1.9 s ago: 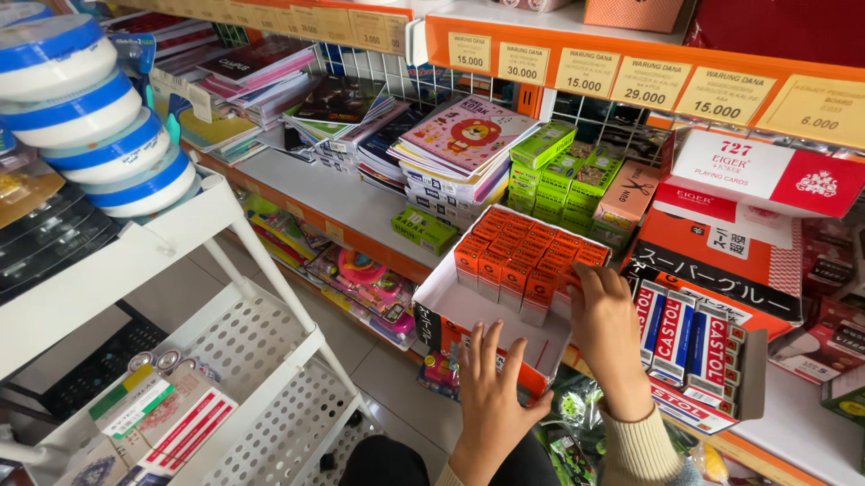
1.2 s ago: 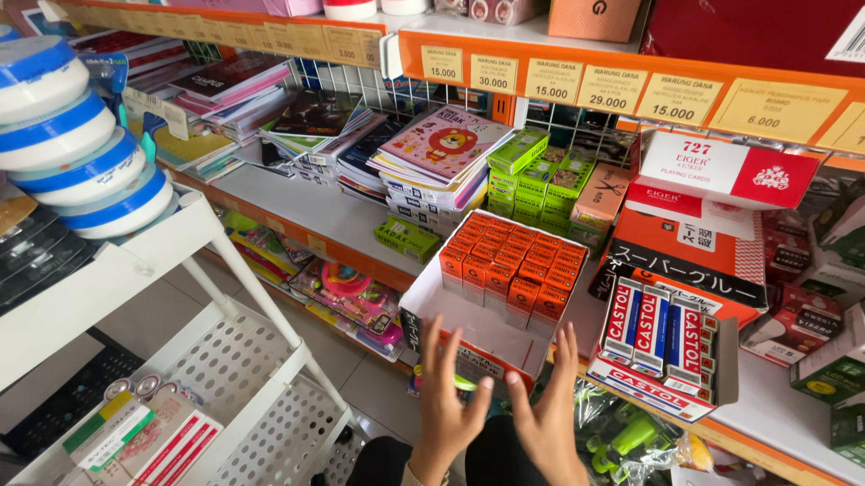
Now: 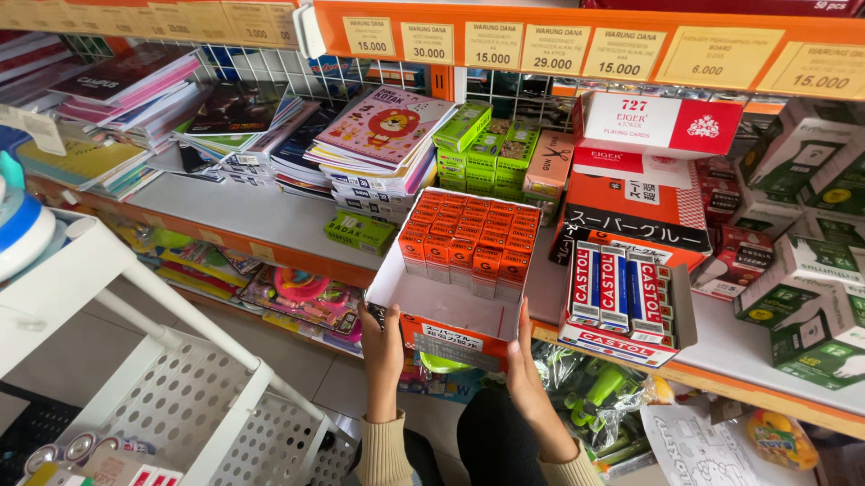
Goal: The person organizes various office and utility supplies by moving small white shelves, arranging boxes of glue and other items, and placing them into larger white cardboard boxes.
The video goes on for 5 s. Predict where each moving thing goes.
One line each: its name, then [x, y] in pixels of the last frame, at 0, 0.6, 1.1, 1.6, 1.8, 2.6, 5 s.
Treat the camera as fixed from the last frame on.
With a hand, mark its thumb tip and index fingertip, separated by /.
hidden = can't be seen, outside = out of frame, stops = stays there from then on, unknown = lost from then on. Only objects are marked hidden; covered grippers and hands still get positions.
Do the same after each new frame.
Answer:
open orange super glue display box: [454, 271] [454, 274] [456, 267] [459, 266] [458, 270] [462, 275] [471, 366]
empty red and white 727 playing card box: [655, 124] [655, 124] [655, 124] [649, 136] [653, 144] [661, 189] [499, 243]
left hand: [393, 307]/[376, 292] [424, 314]/[368, 326] [430, 302]/[376, 317] [428, 295]/[376, 313] [427, 295]/[375, 315] [444, 307]/[383, 326] [390, 473]/[366, 414]
right hand: [511, 339]/[527, 302] [651, 246]/[678, 217] [689, 175]/[726, 107] [712, 157]/[719, 103] [709, 173]/[716, 130] [706, 244]/[723, 212] [559, 473]/[593, 373]

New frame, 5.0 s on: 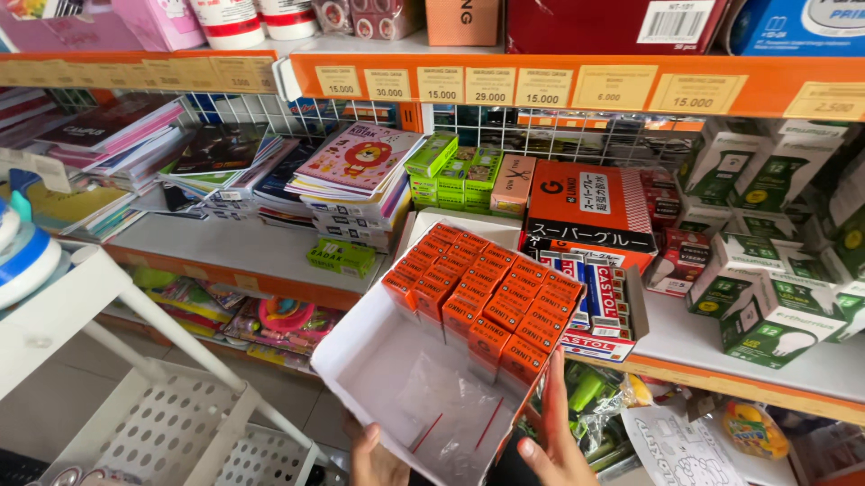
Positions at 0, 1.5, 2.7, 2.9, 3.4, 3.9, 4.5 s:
open orange super glue display box: [443, 354] [613, 231] [622, 200] [627, 196] [624, 185] stops
empty red and white 727 playing card box: [459, 227] [459, 227] [459, 227] [459, 227] [459, 227] [459, 227] [466, 265]
left hand: [376, 466]/[352, 417] [594, 241]/[514, 276] [586, 275]/[535, 222] [586, 270]/[537, 216] [578, 261]/[551, 207] [523, 264]/[520, 230] [408, 272]/[396, 266]
right hand: [523, 438]/[553, 354] [693, 279]/[700, 214] [657, 253]/[685, 251] [659, 243]/[684, 241] [664, 230]/[695, 218] [674, 245]/[707, 225] [483, 358]/[491, 316]

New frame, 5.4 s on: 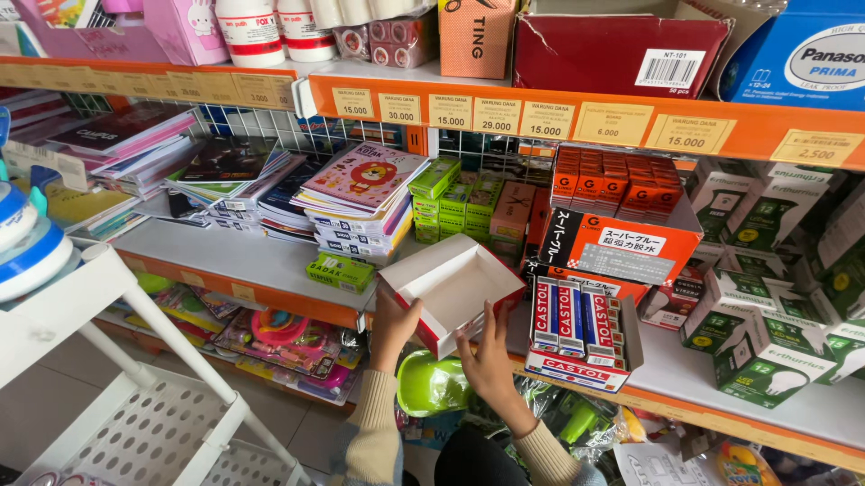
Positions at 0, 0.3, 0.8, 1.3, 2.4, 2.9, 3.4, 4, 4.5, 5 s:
empty red and white 727 playing card box: [453, 290] [451, 288] [441, 285] [422, 260] [422, 254] [429, 253] [429, 253] [429, 253] [422, 257] [419, 259]
open box of Castol glue: [581, 333] [581, 333] [581, 333] [581, 333] [581, 333] [581, 333] [577, 329] [501, 324] [484, 319] [472, 309]
left hand: [416, 300]/[377, 281] [422, 302]/[395, 287] [420, 297]/[396, 293] [385, 274]/[384, 282] [394, 272]/[357, 262] [496, 319]/[460, 284] [565, 367]/[535, 314] [467, 331]/[445, 301] [431, 308]/[432, 278] [439, 317]/[433, 288]
right hand: [459, 332]/[487, 302] [447, 338]/[493, 300] [430, 339]/[471, 284] [420, 306]/[446, 257] [417, 307]/[453, 275] [581, 364]/[614, 341] [611, 363]/[631, 328] [508, 371]/[543, 328] [492, 361]/[520, 325] [483, 346]/[508, 312]

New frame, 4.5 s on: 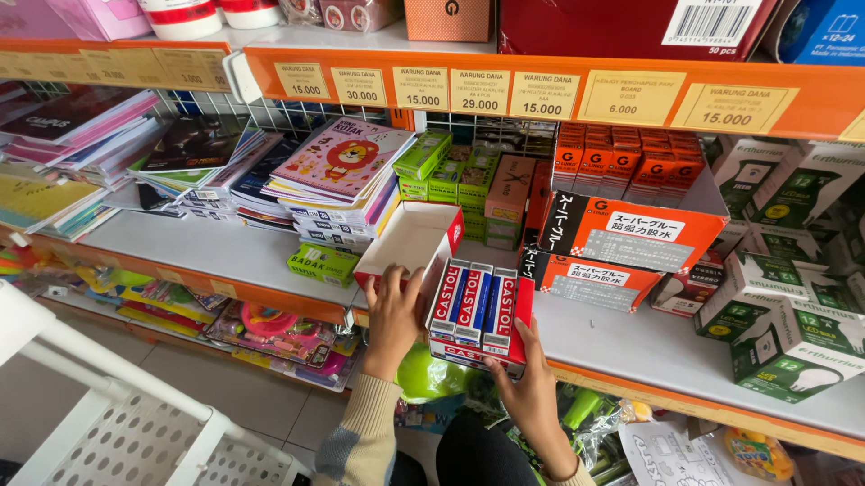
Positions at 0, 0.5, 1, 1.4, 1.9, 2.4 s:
open box of Castol glue: [480, 313] [467, 302] [463, 299] [467, 296] [468, 294] [475, 263]
left hand: [422, 303]/[422, 272] [432, 312]/[424, 281] [429, 309]/[423, 281] [424, 305]/[421, 279] [435, 326]/[424, 288] [441, 295]/[428, 283]
right hand: [489, 362]/[519, 321] [479, 346]/[506, 307] [483, 346]/[500, 308] [476, 340]/[507, 297] [467, 335]/[505, 306] [474, 304]/[510, 274]

